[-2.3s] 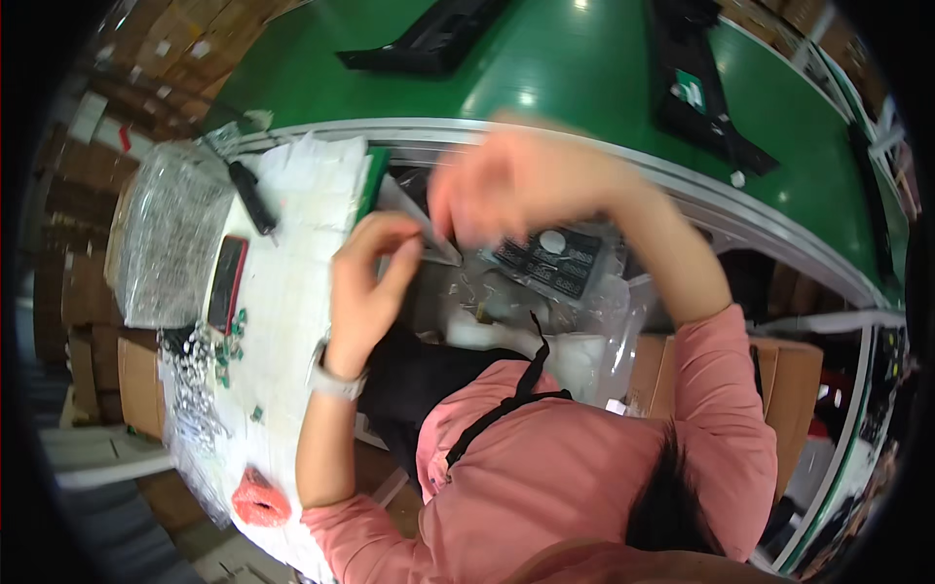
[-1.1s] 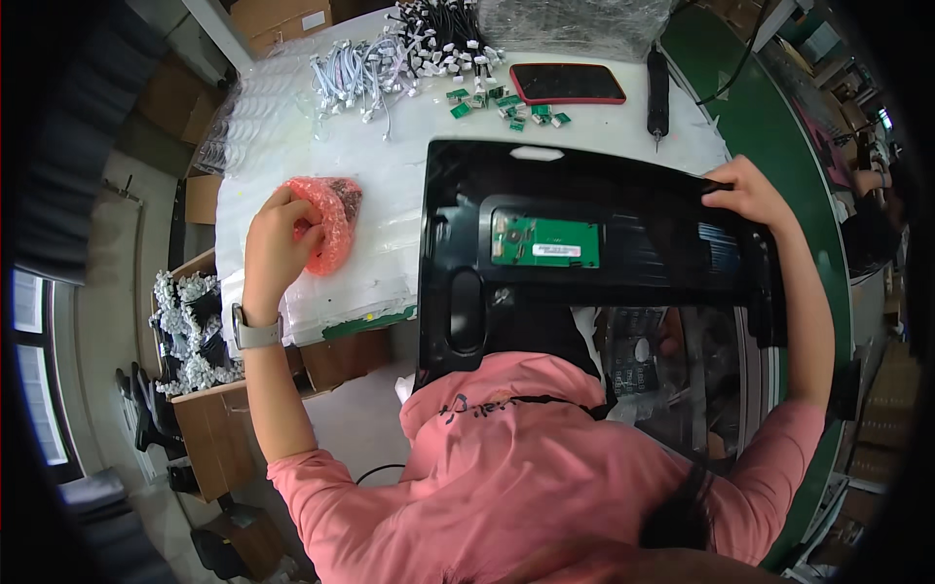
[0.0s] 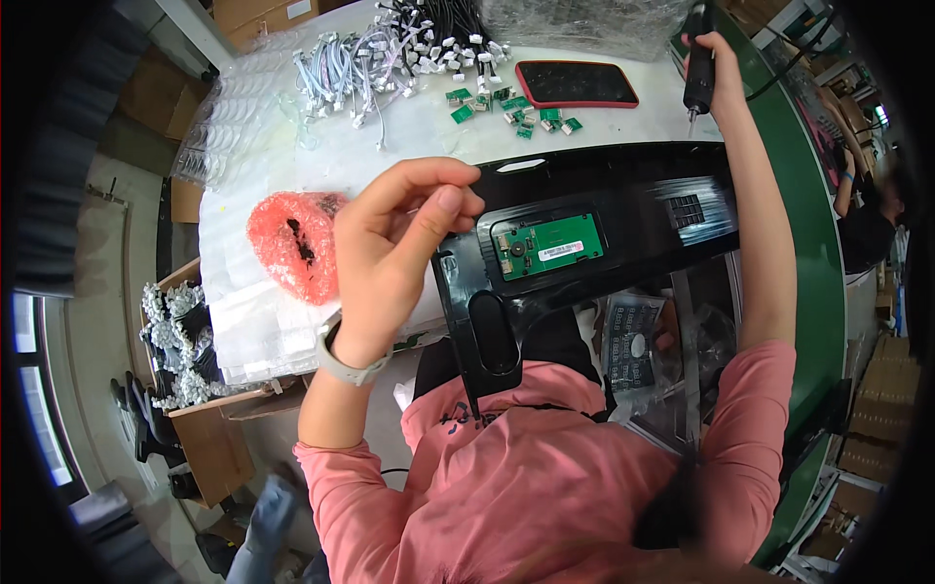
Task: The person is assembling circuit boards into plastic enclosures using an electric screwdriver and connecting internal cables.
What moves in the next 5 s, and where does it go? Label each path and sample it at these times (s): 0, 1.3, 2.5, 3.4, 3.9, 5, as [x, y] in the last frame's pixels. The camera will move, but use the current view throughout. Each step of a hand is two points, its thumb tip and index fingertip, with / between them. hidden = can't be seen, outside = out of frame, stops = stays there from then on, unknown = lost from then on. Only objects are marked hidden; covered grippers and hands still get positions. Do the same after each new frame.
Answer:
black electric screwdriver: [700, 66] [691, 188] [711, 282] [683, 245] [694, 220] [640, 156]
left hand: [458, 200]/[465, 173] [517, 276]/[513, 240] [433, 176]/[443, 165] [419, 195]/[439, 177] [534, 197]/[549, 194] [511, 214]/[525, 194]
right hand: [700, 33]/[687, 38] [803, 157]/[754, 88] [830, 307]/[814, 233] [800, 233]/[756, 146] [798, 245]/[737, 124] [604, 154]/[589, 100]

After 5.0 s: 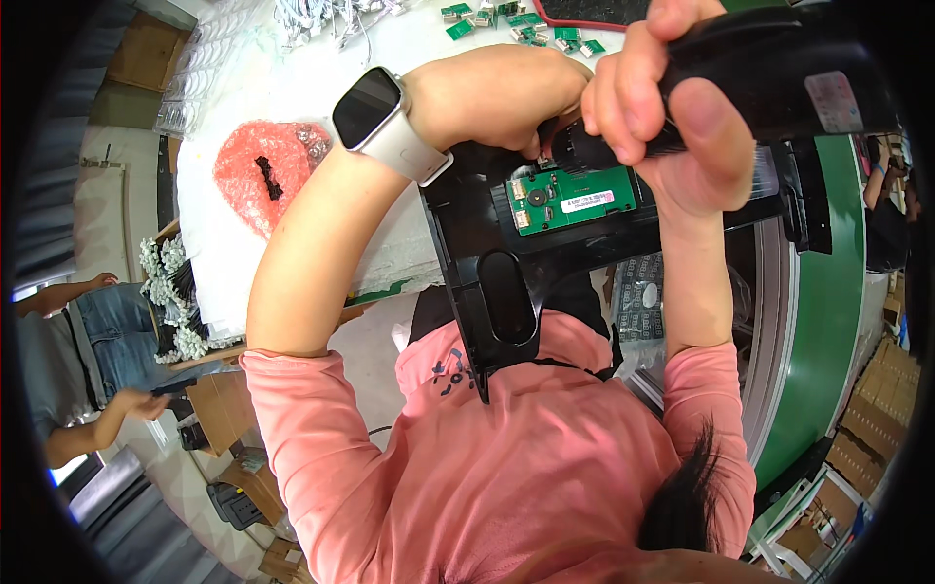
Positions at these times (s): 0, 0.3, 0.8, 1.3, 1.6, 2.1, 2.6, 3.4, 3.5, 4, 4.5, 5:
black electric screwdriver: [716, 95] [693, 79] [833, 140] [879, 137] [880, 146] outside [700, 37] [707, 41] stops
short white cable: hidden hidden hidden hidden hidden hidden outside outside outside [533, 23] [414, 41] [403, 77]
left hand: [530, 146]/[549, 124] [534, 150]/[576, 129] [532, 141]/[549, 137] [536, 154]/[553, 148] [538, 149]/[555, 136] [530, 106]/[542, 78] outside outside [468, 11]/[462, 1] [538, 39]/[527, 22] [412, 55]/[409, 31] [410, 85]/[407, 67]
right hand: [690, 76]/[651, 9] [570, 101]/[592, 26] unknown

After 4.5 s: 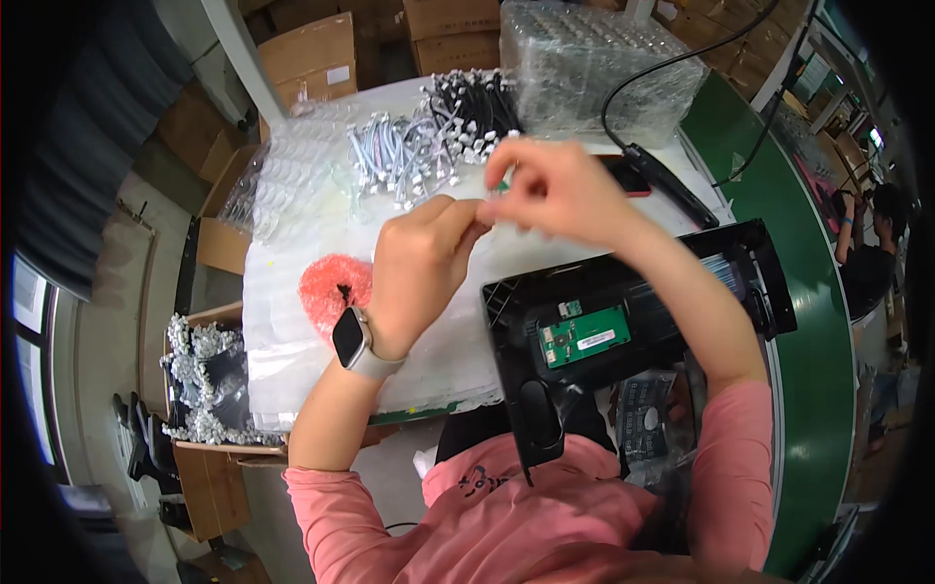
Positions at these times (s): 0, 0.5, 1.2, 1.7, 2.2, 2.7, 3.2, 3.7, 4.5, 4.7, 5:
short white cable: [482, 219] [460, 241] [491, 259] hidden hidden hidden hidden hidden [548, 322] stops
black cable with white connectors: hidden hidden [608, 129] [590, 254] [551, 234] [534, 247] [525, 255] [524, 261] [502, 279] [491, 289] [501, 300]
left hand: [479, 228]/[480, 212] [471, 248]/[469, 234] [497, 265]/[496, 246] [521, 334]/[522, 327] [513, 328]/[506, 323] [510, 337]/[506, 330] [519, 329]/[522, 328] [518, 328]/[522, 326] [677, 230]/[666, 257] [674, 289]/[658, 286] [641, 307]/[639, 301]
right hand: [495, 197]/[501, 188] [513, 111]/[517, 109] [620, 149]/[610, 151] [624, 293]/[623, 284] [621, 296]/[618, 278] [594, 309]/[601, 289] [590, 310]/[597, 299] [595, 311]/[598, 296] [623, 326]/[636, 293] [708, 321]/[711, 285] [684, 312]/[679, 297]

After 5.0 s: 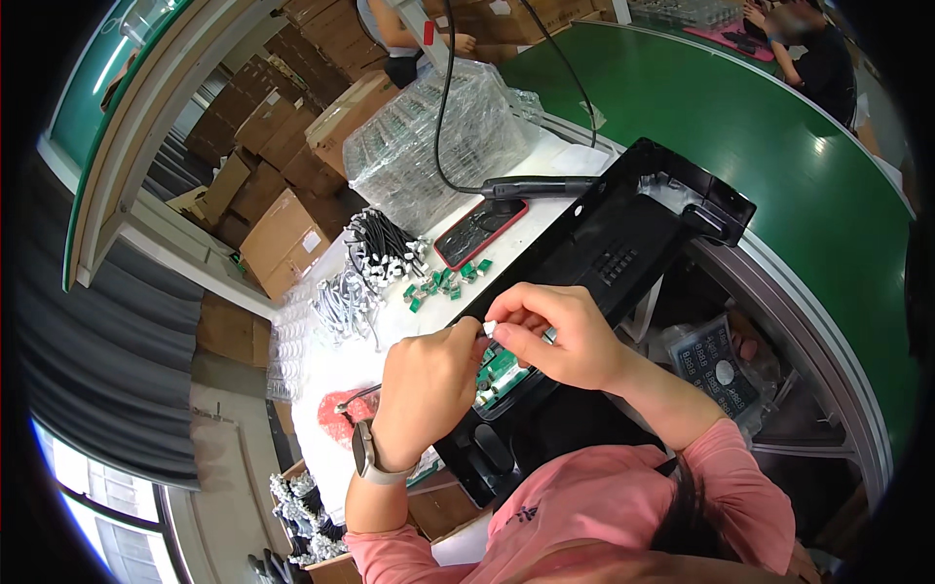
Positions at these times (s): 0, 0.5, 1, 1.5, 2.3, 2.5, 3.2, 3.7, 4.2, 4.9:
black plastic enclosure with circuit board: [577, 280] [577, 280] [577, 280] [577, 280] [577, 280] [577, 280] [577, 280] [553, 331] stops
short white cable: [413, 389] [413, 389] [413, 389] [413, 389] [413, 389] [413, 389] [435, 373] [455, 366] [451, 374] [418, 388]
black cable with white connectors: [373, 390] [372, 411] [388, 423] [391, 417] [393, 417] [398, 406] [400, 432] [400, 432] [422, 440] [418, 432]
left hand: [479, 342]/[472, 339] [479, 354]/[477, 339] [479, 390]/[487, 368] [464, 406]/[462, 405] [470, 406]/[470, 404] [485, 404]/[482, 403] [468, 471]/[460, 467] [445, 415]/[432, 410] [448, 412]/[418, 386] [446, 399]/[409, 367]
right hand: [500, 329]/[496, 318] [498, 341]/[501, 337] [502, 380]/[519, 383] [526, 339]/[536, 325] [529, 335]/[542, 319] [526, 336]/[539, 324] [477, 335]/[472, 329] [498, 339]/[490, 336] [489, 346]/[483, 343] [556, 352]/[551, 341]

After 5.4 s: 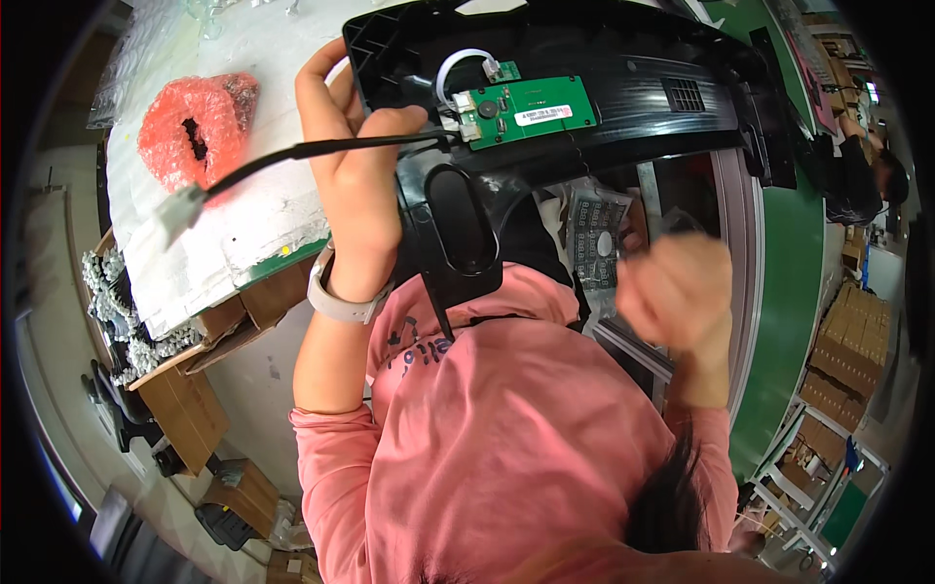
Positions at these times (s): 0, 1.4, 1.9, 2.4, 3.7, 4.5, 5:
black plastic enclosure with circuit board: [587, 105] [658, 106] [717, 114] [834, 200] [851, 269] stops
black plastic enclosure with circuit board: hidden [821, 130] [840, 190] [878, 337] [520, 90] stops
short white cable: [454, 60] [476, 57] [520, 63] [810, 165] hidden hidden hidden
black cable with white connectors: [321, 147] [337, 166] hidden hidden [830, 332] stops
left hand: [415, 114]/[357, 45] [405, 98]/[351, 41] [426, 82]/[426, 22] [798, 154]/[778, 114] [226, 151]/[222, 129] [237, 160]/[224, 143] [238, 163]/[227, 144]
right hand: [627, 263]/[644, 279] [830, 122]/[844, 128] [816, 216]/[814, 210] [842, 347]/[847, 339] outside outside outside

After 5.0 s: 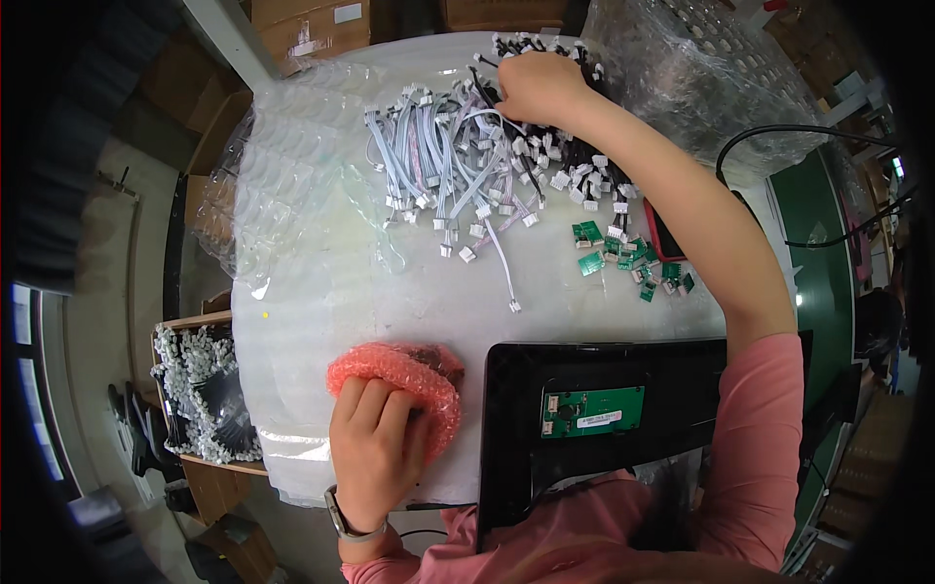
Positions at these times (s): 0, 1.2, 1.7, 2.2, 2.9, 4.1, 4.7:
black electric screwdriver: [758, 245] [758, 245] [758, 245] [758, 245] [758, 245] [786, 236] [799, 496]
dark blue strip: hidden [849, 276] [871, 240] [720, 176] [601, 149] stops
left hand: [419, 416]/[416, 406] [398, 392]/[390, 395] [417, 410]/[414, 403] [415, 406]/[409, 404] [405, 410]/[403, 409] [533, 416]/[525, 417] [641, 500]/[638, 498]
right hand: [517, 105]/[521, 91] [865, 259]/[856, 256] [887, 237]/[882, 233] [729, 156]/[708, 145] [766, 197]/[771, 183] [780, 265]/[776, 217] unknown

